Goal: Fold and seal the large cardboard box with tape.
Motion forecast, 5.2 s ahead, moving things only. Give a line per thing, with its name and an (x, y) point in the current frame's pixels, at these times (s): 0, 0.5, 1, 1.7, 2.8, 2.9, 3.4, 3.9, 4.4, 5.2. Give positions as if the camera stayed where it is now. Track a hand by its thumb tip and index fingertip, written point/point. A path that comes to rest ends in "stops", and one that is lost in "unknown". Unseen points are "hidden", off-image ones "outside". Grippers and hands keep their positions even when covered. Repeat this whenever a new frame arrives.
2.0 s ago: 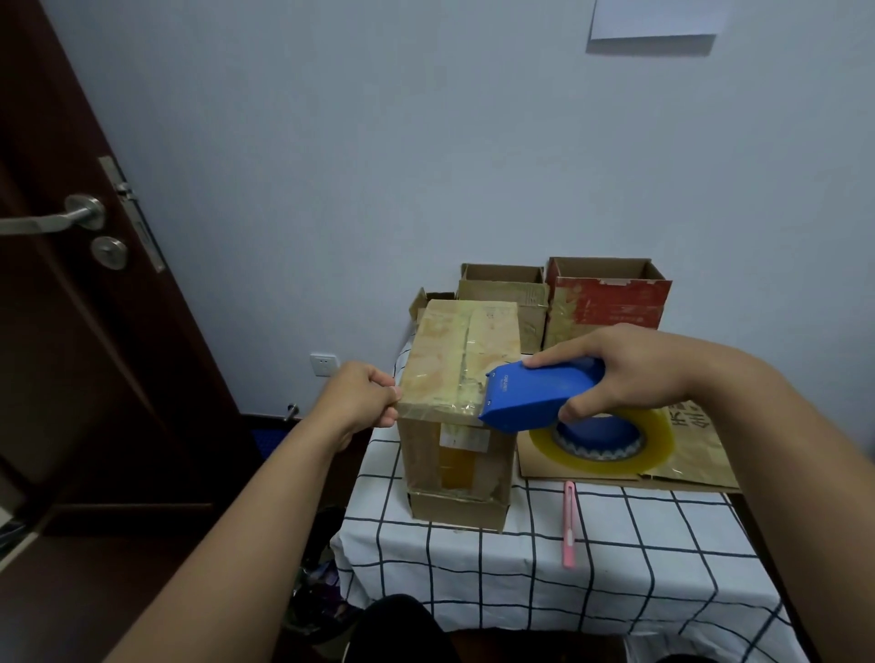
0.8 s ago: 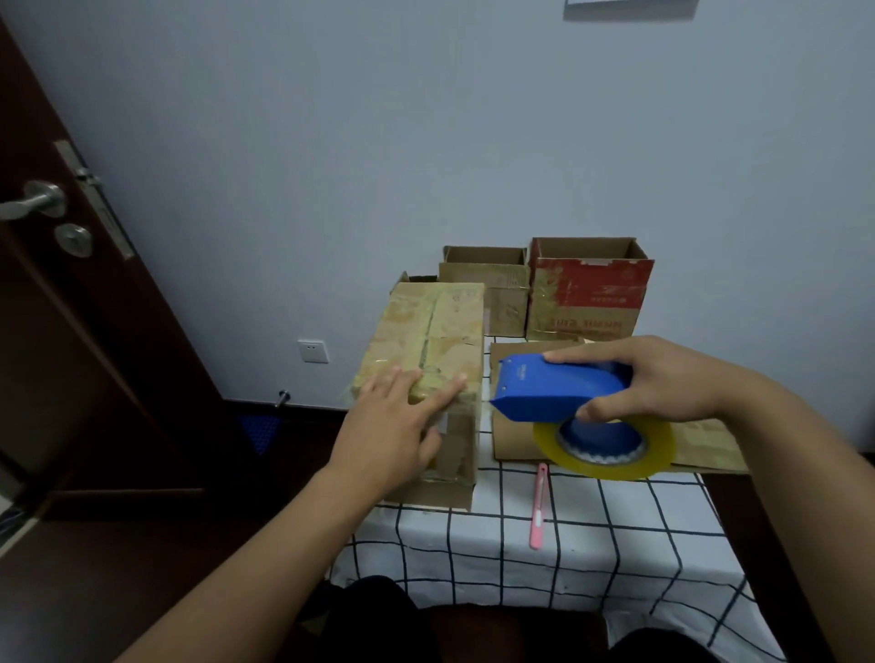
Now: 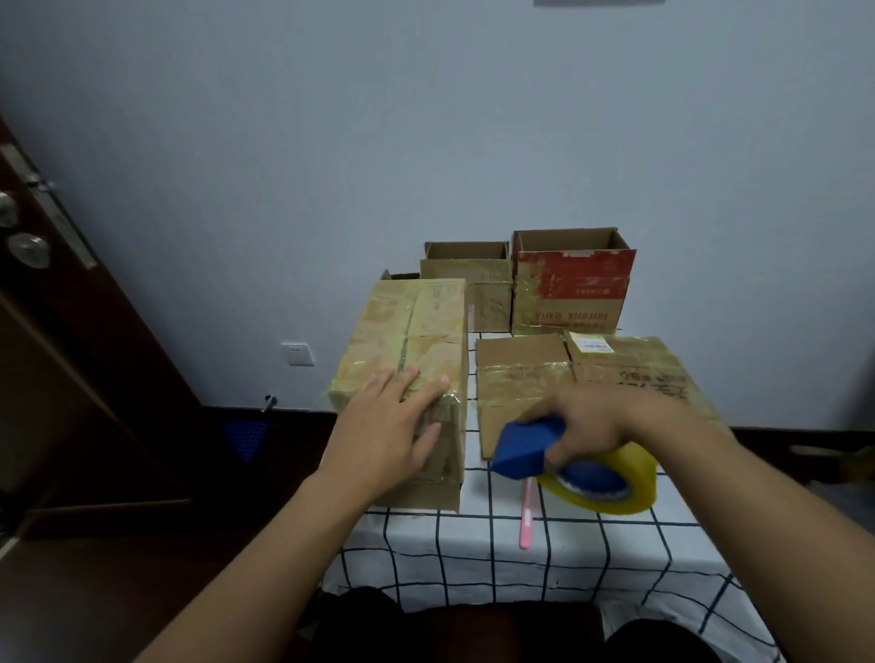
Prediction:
narrow cardboard box with yellow tape: (406, 380) (402, 374) (406, 381) (402, 385) (398, 386) stops
blue tape dispenser with yellow roll: (574, 462) (568, 459) (629, 499) stops
left hand: (440, 422)/(442, 374) (458, 395)/(445, 400) (463, 411)/(446, 395) (455, 417)/(447, 377) (382, 427)/(347, 366) (378, 430)/(332, 366) (359, 398)/(351, 371) (372, 401)/(354, 379) (366, 394)/(354, 379) (323, 395)/(327, 395)
right hand: (542, 466)/(514, 424) (572, 439)/(571, 397) (603, 552)/(605, 483) (618, 556)/(618, 506) (426, 426)/(414, 379) (423, 425)/(412, 380) (416, 407)/(410, 387) (412, 408)/(415, 397) (399, 405)/(413, 401) (403, 405)/(411, 398)

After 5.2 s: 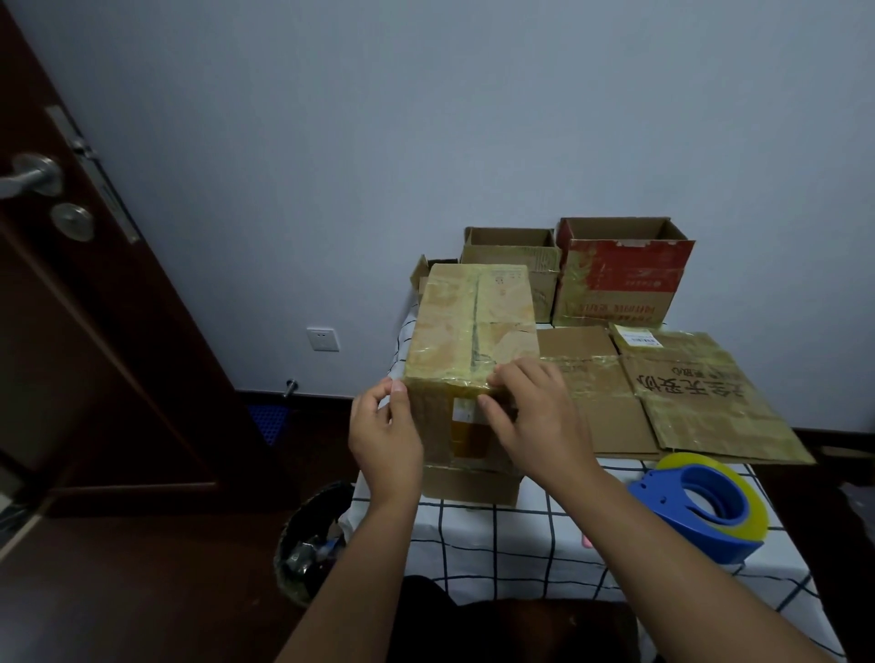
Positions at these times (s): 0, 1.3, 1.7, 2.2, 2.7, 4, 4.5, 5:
narrow cardboard box with yellow tape: (469, 376) (473, 370) (472, 369) (472, 371) (473, 370) (465, 361) (449, 407) (440, 406)
left hand: (394, 384)/(400, 384) (520, 392)/(471, 380) (517, 391)/(472, 380) (495, 397)/(477, 373) (499, 379)/(483, 345) (389, 368)/(408, 363) (385, 436)/(412, 434) (421, 445)/(388, 408)
right hand: (482, 397)/(490, 390) (532, 395)/(519, 361) (530, 394)/(536, 403) (523, 386)/(539, 401) (509, 356)/(523, 397) (528, 379)/(505, 360) (511, 429)/(487, 421) (474, 451)/(500, 392)

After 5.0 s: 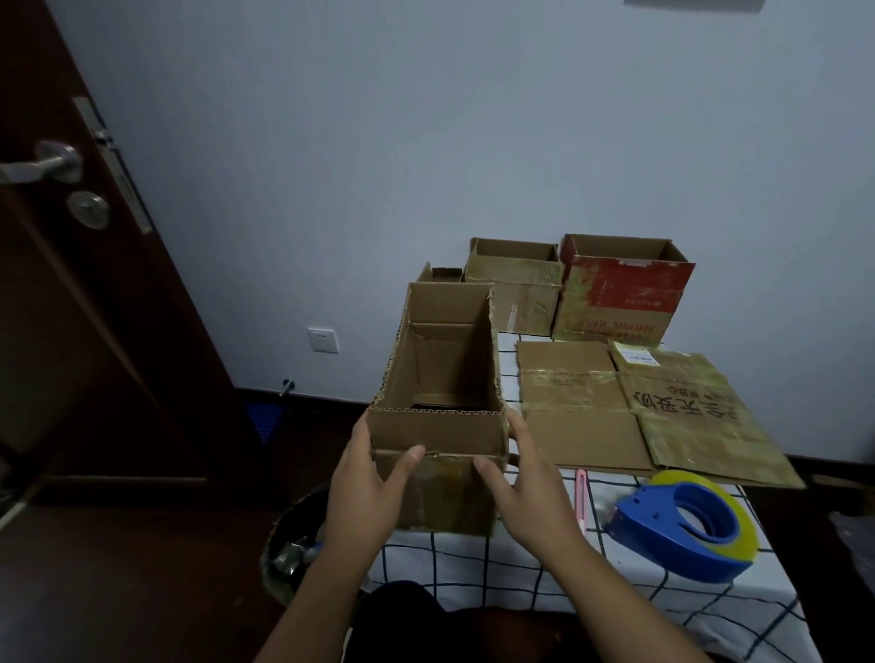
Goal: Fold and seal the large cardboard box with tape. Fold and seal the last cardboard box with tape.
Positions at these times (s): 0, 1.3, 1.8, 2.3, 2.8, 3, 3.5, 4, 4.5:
narrow cardboard box with yellow tape: (440, 410) (425, 316) (427, 316) (427, 316) (427, 316) (429, 317) (433, 314) (440, 317) (461, 305)
left hand: (420, 447)/(389, 409) (411, 327)/(385, 310) (437, 384)/(405, 354) (560, 429)/(546, 404) (403, 342)/(351, 325) (410, 337)/(402, 317) (487, 373)/(483, 339) (427, 341)/(412, 291) (439, 337)/(399, 294)
right hand: (472, 456)/(500, 399) (437, 344)/(464, 305) (488, 392)/(503, 356) (626, 420)/(630, 387) (476, 369)/(490, 329) (448, 341)/(475, 303) (485, 316)/(506, 300) (499, 343)/(521, 327) (494, 351)/(514, 315)

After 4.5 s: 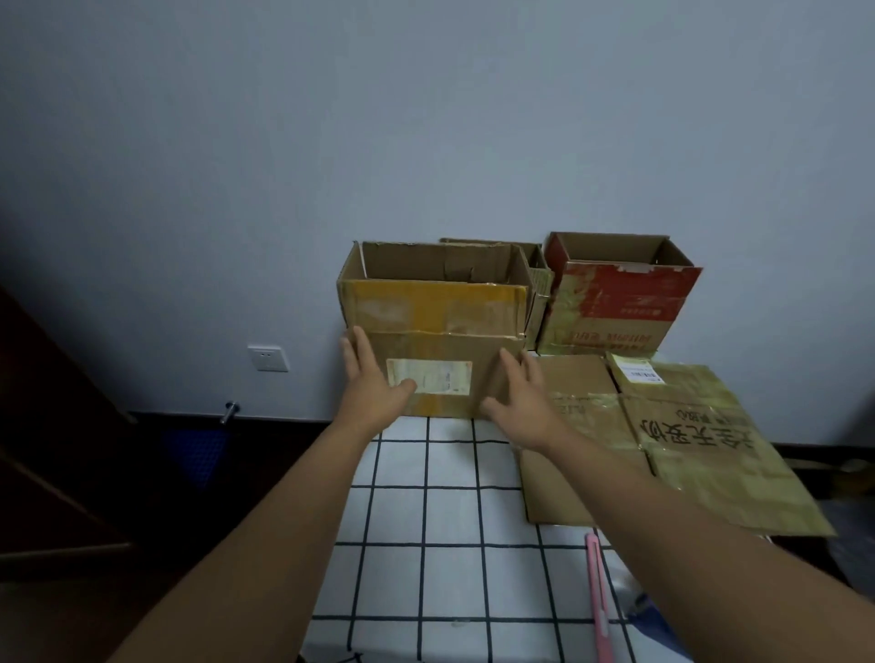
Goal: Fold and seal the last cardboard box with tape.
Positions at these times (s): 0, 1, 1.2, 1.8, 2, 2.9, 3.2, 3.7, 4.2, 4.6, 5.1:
narrow cardboard box with yellow tape: (435, 332) (461, 306) stops
cardboard box with black Chinese print: (659, 440) (647, 442) (651, 443) (682, 418) (725, 380) (434, 395) (395, 421) (419, 449) (469, 516) (458, 535) (452, 502)
left hand: (411, 381)/(354, 327) (567, 477)/(529, 447) (571, 460)/(531, 455) (622, 415)/(590, 395) (658, 400)/(608, 371) (212, 547)/(204, 510) (174, 572)/(167, 530) (210, 536)/(177, 476) (358, 573)/(337, 518) (327, 589)/(346, 504) (380, 587)/(342, 514)
right hand: (483, 398)/(503, 347) (743, 499)/(758, 463) (761, 520)/(775, 493) (777, 508)/(775, 494) (801, 473)/(823, 457) (600, 410)/(683, 382) (562, 440)/(616, 392) (619, 460)/(621, 421) (528, 500)/(519, 516) (559, 471)/(516, 478) (589, 421)/(560, 400)

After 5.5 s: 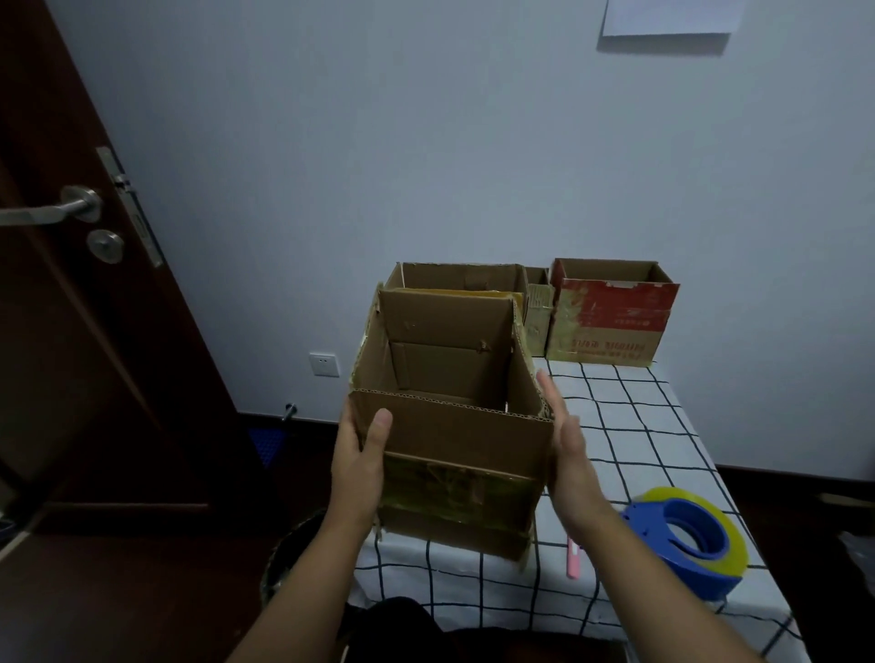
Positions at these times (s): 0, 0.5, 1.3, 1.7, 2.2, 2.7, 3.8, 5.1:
cardboard box with black Chinese print: (453, 421) (476, 400) (480, 405) (481, 405) (482, 407) (485, 405) (479, 411) (471, 423)
left hand: (389, 405)/(375, 382) (424, 399)/(404, 375) (434, 392)/(405, 342) (446, 404)/(379, 340) (451, 415)/(409, 354) (442, 412)/(423, 358) (516, 396)/(486, 368) (445, 408)/(419, 382)
right hand: (562, 409)/(535, 368) (577, 372)/(556, 354) (536, 412)/(567, 350) (539, 411)/(579, 345) (537, 420)/(585, 364) (536, 422)/(570, 376) (549, 413)/(549, 383) (515, 421)/(517, 399)

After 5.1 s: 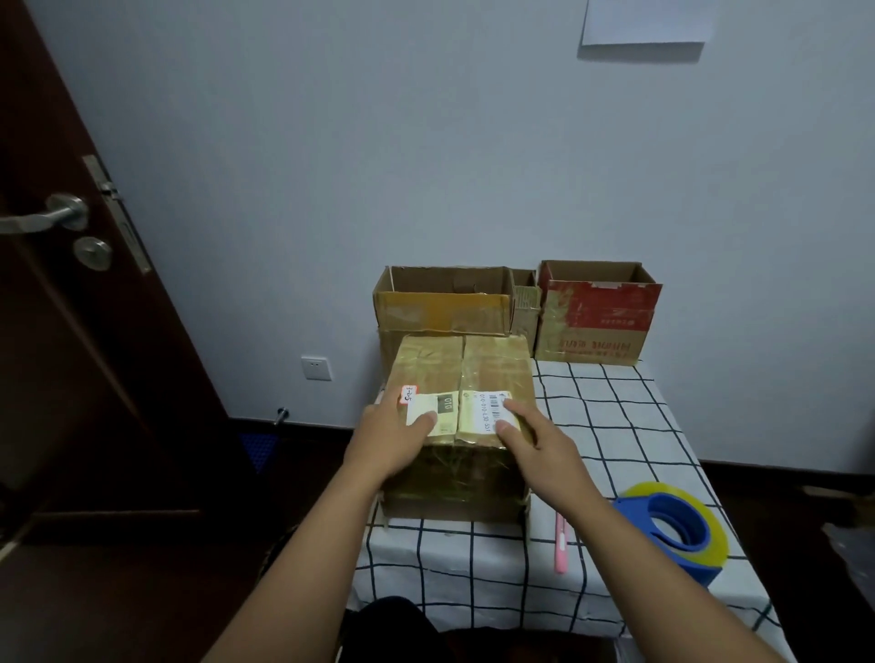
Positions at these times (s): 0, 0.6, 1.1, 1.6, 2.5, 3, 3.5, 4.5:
blue tape dispenser with yellow roll: (670, 530) (670, 530) (670, 530) (670, 530) (670, 530) (670, 530) (663, 527) (518, 359)
cardboard box with black Chinese print: (458, 424) (455, 407) (461, 433) (461, 415) (458, 432) (455, 435) (461, 436) (465, 441)
left hand: (432, 410)/(407, 384) (423, 370)/(382, 337) (412, 410)/(335, 397) (419, 404)/(396, 382) (403, 377)/(404, 365) (481, 410)/(464, 379) (481, 408)/(464, 383) (426, 365)/(443, 339)
right hand: (501, 421)/(503, 400) (508, 405)/(505, 382) (495, 420)/(537, 375) (515, 370)/(542, 349) (506, 442)/(525, 408) (515, 447)/(536, 403) (633, 563)/(653, 520) (494, 404)/(513, 366)

